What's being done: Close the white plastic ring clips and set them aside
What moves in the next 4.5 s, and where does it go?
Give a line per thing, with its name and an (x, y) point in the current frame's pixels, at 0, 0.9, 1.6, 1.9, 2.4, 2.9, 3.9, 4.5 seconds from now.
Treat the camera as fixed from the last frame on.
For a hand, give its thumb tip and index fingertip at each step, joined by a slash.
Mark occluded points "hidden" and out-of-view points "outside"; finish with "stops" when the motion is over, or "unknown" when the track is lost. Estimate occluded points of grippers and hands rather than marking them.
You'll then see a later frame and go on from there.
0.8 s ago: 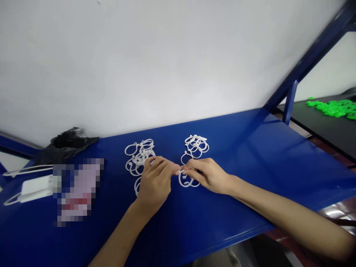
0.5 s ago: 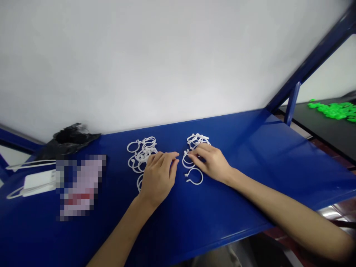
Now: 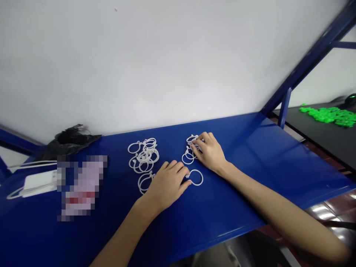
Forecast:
white plastic ring clip: (195, 177) (188, 161) (188, 171) (187, 175) (183, 154) (188, 149) stops
white plastic ring clip: hidden hidden hidden hidden hidden hidden (160, 156) (185, 158)
left hand: (190, 180)/(188, 177) (179, 160)/(178, 159) (181, 161)/(180, 165) (181, 161)/(180, 166) (170, 153)/(168, 146) (156, 156)/(154, 149) (159, 153)/(156, 154) (185, 166)/(183, 168)
right hand: (192, 145)/(192, 143) (190, 170)/(186, 161) (189, 165)/(190, 168) (188, 169)/(185, 170) (192, 159)/(187, 160) (191, 151)/(190, 148) (190, 159)/(187, 158) (190, 164)/(185, 156)

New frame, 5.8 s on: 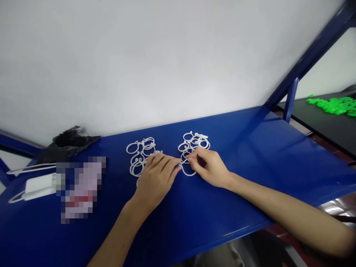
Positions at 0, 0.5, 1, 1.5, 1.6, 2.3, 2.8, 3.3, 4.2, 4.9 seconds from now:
white plastic ring clip: (188, 168) (186, 178) (179, 168) (177, 148) (177, 148) (177, 148) (177, 148) (177, 148) (177, 148) hidden
white plastic ring clip: hidden hidden (163, 173) (164, 167) (164, 167) (178, 172) (189, 172) (186, 171) (179, 168) (186, 156)
left hand: (180, 166)/(181, 162) (173, 164)/(178, 173) (168, 159)/(172, 163) (175, 170)/(169, 167) (172, 171)/(171, 165) (179, 167)/(177, 165) (183, 169)/(181, 166) (182, 165)/(180, 168) (172, 156)/(171, 161) (160, 156)/(158, 157)
right hand: (190, 159)/(189, 162) (186, 173)/(190, 177) (186, 177)/(185, 169) (196, 147)/(195, 137) (194, 149)/(194, 138) (181, 187)/(178, 166) (188, 167)/(183, 168) (185, 167)/(180, 160) (183, 181)/(182, 172) (190, 153)/(188, 143)

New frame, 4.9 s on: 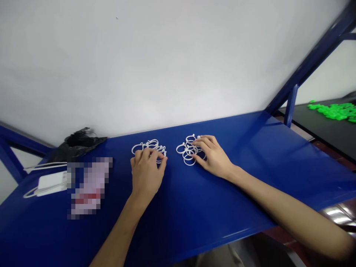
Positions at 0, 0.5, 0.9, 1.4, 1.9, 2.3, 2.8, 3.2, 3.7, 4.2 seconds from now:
white plastic ring clip: (160, 156) (188, 163) (190, 172) (189, 174) (190, 168) (188, 159) (188, 159) (188, 159) hidden hidden
white plastic ring clip: hidden (159, 157) (159, 157) (159, 157) (159, 157) (159, 157) (159, 162) (160, 154) (181, 160) (183, 166)
left hand: (164, 157)/(162, 158) (194, 174)/(190, 177) (185, 165)/(188, 160) (182, 164)/(182, 168) (184, 163)/(183, 163) (158, 158)/(157, 156) (158, 158)/(159, 157) (159, 154)/(158, 157) (185, 167)/(183, 170) (188, 169)/(189, 156)
right hand: (193, 155)/(191, 145) (190, 166)/(190, 167) (190, 166)/(185, 166) (190, 168)/(186, 168) (192, 166)/(187, 166) (197, 148)/(194, 146) (196, 150)/(192, 147) (194, 153)/(190, 150) (190, 168)/(186, 159) (191, 165)/(187, 163)

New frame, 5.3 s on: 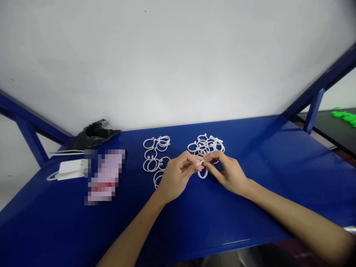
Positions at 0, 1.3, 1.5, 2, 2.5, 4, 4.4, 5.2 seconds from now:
white plastic ring clip: (202, 170) (210, 161) (210, 161) (210, 161) hidden hidden hidden hidden
white plastic ring clip: hidden (166, 162) (168, 157) (170, 154) (200, 166) (198, 166) (204, 151) hidden
left hand: (203, 164)/(199, 166) (166, 148)/(164, 152) (166, 147)/(164, 148) (174, 155)/(174, 150) (197, 164)/(191, 160) (196, 159)/(191, 162) (182, 152)/(178, 145) (173, 155)/(173, 156)
right hand: (206, 164)/(205, 160) (213, 143)/(211, 144) (215, 143)/(212, 143) (215, 147)/(212, 145) (205, 166)/(200, 152) (201, 178)/(196, 160) (200, 154)/(199, 145) (200, 152)/(196, 141)

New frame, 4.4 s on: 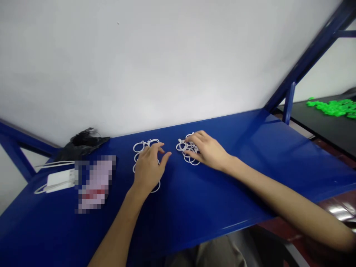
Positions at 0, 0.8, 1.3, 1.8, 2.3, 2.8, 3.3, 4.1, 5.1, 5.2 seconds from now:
white plastic ring clip: hidden (162, 164) (180, 157) (180, 164) (184, 170) (185, 175) (181, 169) (191, 143) hidden hidden
white plastic ring clip: (153, 144) (153, 144) (153, 144) (153, 144) (153, 144) (153, 144) (153, 144) (154, 149) (186, 165) (187, 169)
left hand: (169, 153)/(165, 146) (161, 157)/(162, 157) (180, 162)/(175, 162) (180, 160)/(182, 151) (180, 163)/(179, 162) (180, 163)/(181, 168) (178, 158)/(178, 160) (156, 153)/(158, 149) (182, 161)/(182, 151) (183, 162)/(184, 158)
right hand: (185, 152)/(184, 144) (185, 150)/(181, 141) (184, 162)/(185, 154) (188, 159)/(182, 155) (186, 163)/(185, 164) (187, 169)/(187, 174) (184, 171)/(180, 162) (195, 142)/(193, 142) (189, 159)/(186, 158) (187, 163)/(186, 165)

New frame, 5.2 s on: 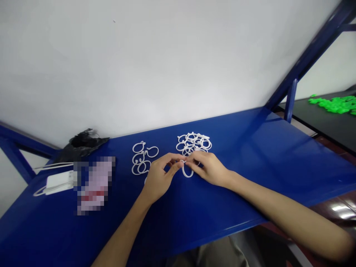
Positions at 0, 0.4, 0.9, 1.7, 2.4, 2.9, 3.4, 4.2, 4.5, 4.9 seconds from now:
white plastic ring clip: (187, 169) (189, 173) (189, 171) (188, 172) (194, 159) hidden hidden hidden hidden hidden
white plastic ring clip: (152, 152) (152, 152) (152, 152) (152, 152) (161, 152) (184, 155) (189, 170) (196, 148) hidden hidden
left hand: (183, 161)/(184, 158) (182, 162)/(185, 167) (180, 163)/(183, 165) (179, 161)/(179, 164) (163, 156)/(163, 157) (182, 164)/(185, 161) (184, 163)/(184, 164) (179, 159)/(173, 154) (172, 165)/(168, 161) (170, 160)/(174, 159)
right hand: (188, 163)/(186, 165) (190, 166)/(187, 170) (188, 165)/(187, 169) (189, 167)/(184, 169) (196, 139)/(191, 136) (189, 155)/(186, 152) (187, 165)/(187, 167) (200, 149)/(193, 148) (205, 143)/(201, 142) (202, 148)/(200, 146)

